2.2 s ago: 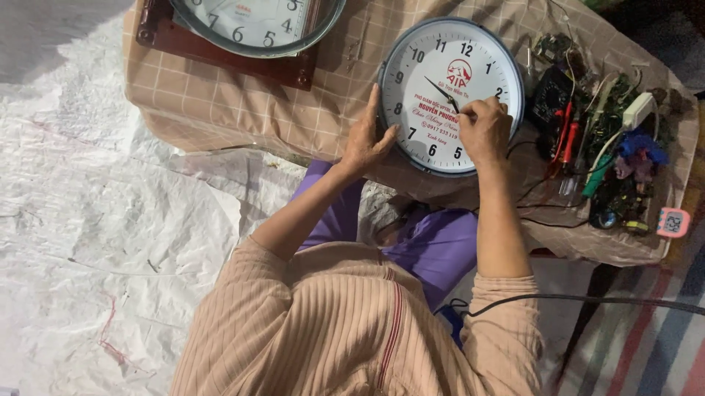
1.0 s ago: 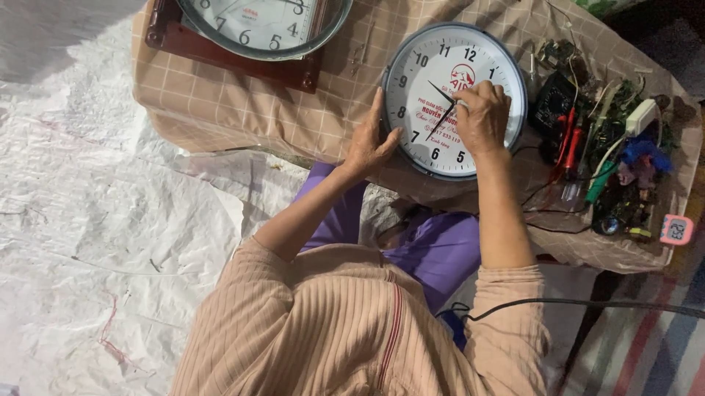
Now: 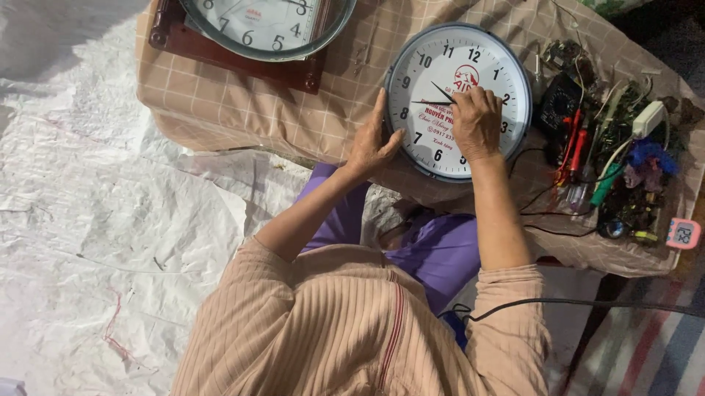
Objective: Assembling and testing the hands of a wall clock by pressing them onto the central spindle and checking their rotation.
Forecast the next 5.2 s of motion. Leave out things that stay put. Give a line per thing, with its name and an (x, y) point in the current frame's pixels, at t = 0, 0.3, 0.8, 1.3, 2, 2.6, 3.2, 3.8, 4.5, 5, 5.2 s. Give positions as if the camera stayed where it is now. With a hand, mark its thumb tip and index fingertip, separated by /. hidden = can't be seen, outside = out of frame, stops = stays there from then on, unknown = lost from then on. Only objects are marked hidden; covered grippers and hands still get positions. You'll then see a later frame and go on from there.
long black minute hand: (435, 103) (439, 94) (442, 87) (441, 86) (447, 91) (449, 91) (449, 83) (457, 78) (472, 79) (475, 87) (483, 81)
left hand: (403, 134)/(384, 90) (404, 134)/(384, 89) (404, 133)/(385, 88) (399, 118)/(397, 83) (433, 56)/(427, 61) (443, 59)/(436, 61) (443, 99)/(444, 94) (444, 102)/(448, 95) (456, 101)/(455, 94) (446, 113)/(446, 97) (446, 111)/(443, 102)
right hand: (452, 105)/(455, 98) (452, 101)/(455, 95) (451, 100)/(455, 95) (456, 108)/(460, 98) (474, 120)/(470, 112) (470, 120)/(465, 111) (466, 120)/(465, 110) (467, 121)/(462, 111) (466, 112)/(457, 106) (474, 96)/(460, 91) (471, 94)/(461, 92)

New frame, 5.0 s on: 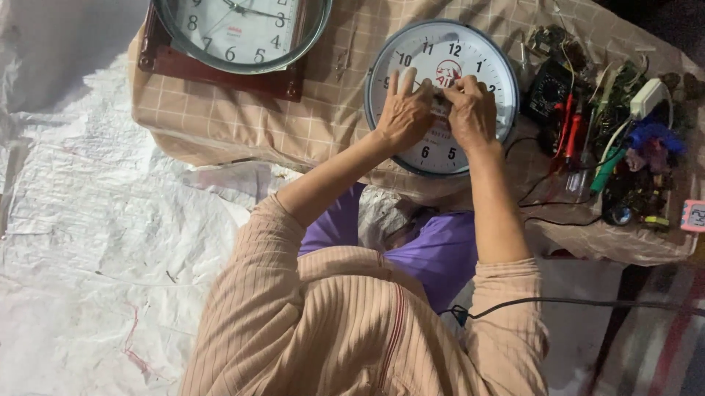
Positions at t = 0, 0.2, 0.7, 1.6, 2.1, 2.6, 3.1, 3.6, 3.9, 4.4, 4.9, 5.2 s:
long black minute hand: (456, 84) (464, 76) hidden hidden hidden hidden hidden (453, 125) (453, 123) (444, 107) stops
left hand: (430, 112)/(428, 96) (429, 111)/(426, 101) (426, 114)/(426, 99) (425, 115)/(422, 109) (426, 114)/(427, 101) (424, 114)/(425, 101) (427, 113)/(425, 103) (425, 114)/(419, 111) (421, 108)/(423, 97) stops
right hand: (456, 92)/(442, 89) (453, 91)/(443, 90) (451, 91)/(443, 93) (453, 93)/(445, 93) (452, 101)/(446, 99) (450, 101)/(446, 101) (456, 96)/(451, 105) (454, 98)/(452, 106) (454, 92)/(448, 99) (456, 116)/(452, 110) (453, 106)/(447, 96) (449, 98)/(447, 95)

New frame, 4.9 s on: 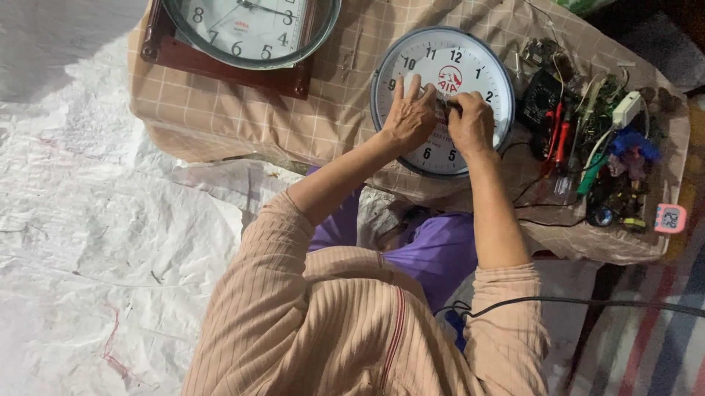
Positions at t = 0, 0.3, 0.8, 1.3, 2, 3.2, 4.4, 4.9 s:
long black minute hand: (446, 112) (446, 115) (445, 120) (445, 125) (436, 125) (429, 103) hidden hidden
left hand: (424, 115)/(429, 97) (427, 114)/(428, 97) (430, 113)/(436, 98) (422, 117)/(423, 101) (423, 128)/(420, 108) (416, 107)/(416, 97) (446, 97)/(435, 99) (450, 98)/(445, 94)
right hand: (455, 110)/(450, 101) (449, 103)/(447, 100) (449, 100)/(451, 103) (451, 128)/(453, 118) (455, 123)/(451, 109) (449, 103)/(447, 100) (451, 107)/(448, 102) (454, 107)/(451, 103)

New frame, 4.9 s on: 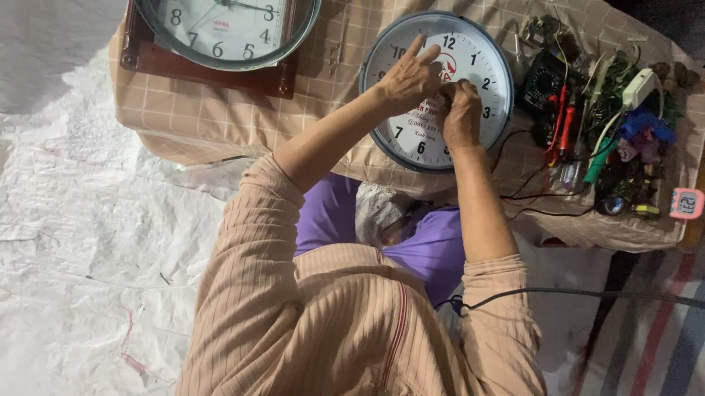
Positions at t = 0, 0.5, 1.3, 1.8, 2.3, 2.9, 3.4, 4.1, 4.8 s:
left hand: (440, 85)/(435, 81) (430, 82)/(427, 84) (433, 63)/(428, 72) (436, 64)/(429, 72) (437, 65)/(430, 70) (433, 72)/(440, 57) (440, 83)/(445, 55) (422, 54)/(422, 45) (438, 74)/(434, 55)

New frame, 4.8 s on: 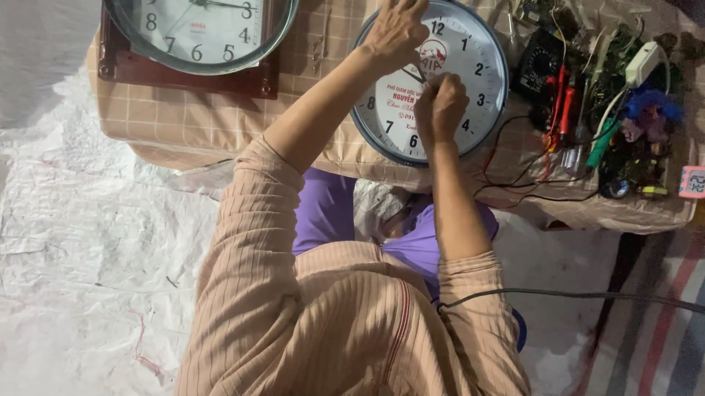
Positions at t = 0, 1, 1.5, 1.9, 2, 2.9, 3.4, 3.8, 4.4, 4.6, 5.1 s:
long black minute hand: (420, 70) (413, 50) stops
thin red second hand: (325, 36) (325, 36) (325, 36) hidden hidden hidden hidden (314, 66) (438, 89) (441, 90) (455, 95)
left hand: (423, 63)/(418, 43) (368, 85)/(342, 51) (352, 82)/(345, 45) (353, 77)/(341, 46) (355, 76)/(341, 46) (318, 50)/(308, 46) (320, 58)/(316, 54) (321, 59)/(321, 53) (410, 100)/(414, 100) (415, 105)/(418, 106) (415, 112)/(417, 113)
right hand: (434, 87)/(429, 89) (449, 99)/(452, 91) (471, 124)/(487, 100) (474, 121)/(486, 98) (476, 120)/(490, 97) (483, 132)/(488, 119) (470, 132)/(474, 123) (464, 129)/(466, 118) (426, 108)/(424, 104) (427, 101)/(422, 99) (443, 98)/(440, 99)

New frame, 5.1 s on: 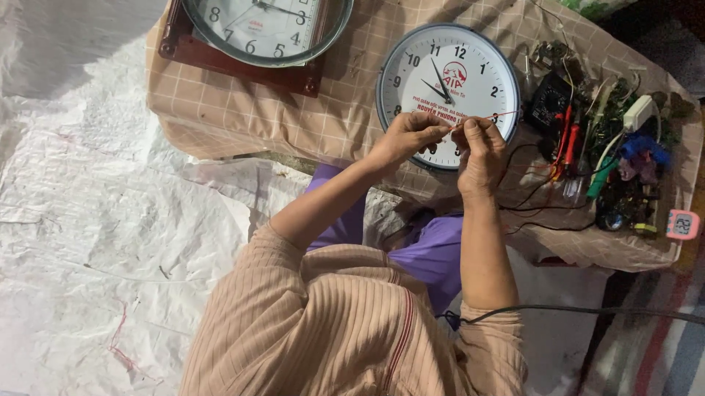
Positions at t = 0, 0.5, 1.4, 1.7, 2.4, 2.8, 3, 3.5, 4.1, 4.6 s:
thin red second hand: (480, 120) (462, 135) (457, 125) (447, 129) (448, 119) (450, 119) (448, 118) (448, 120) (452, 140) (449, 146)
left hand: (446, 129)/(447, 131) (452, 136)/(450, 136) (437, 135)/(434, 141) (443, 133)/(440, 136) (437, 112)/(439, 114) (445, 114)/(443, 118) (440, 115)/(440, 120) (441, 116)/(443, 121) (446, 138)/(451, 129) (435, 139)/(440, 134)
right hand: (471, 121)/(467, 122) (468, 126)/(465, 128) (517, 118)/(514, 114) (447, 133)/(446, 128) (454, 123)/(454, 122) (455, 124)/(453, 121) (454, 124)/(450, 119) (455, 127)/(452, 122) (456, 144)/(457, 145) (458, 154)/(462, 149)

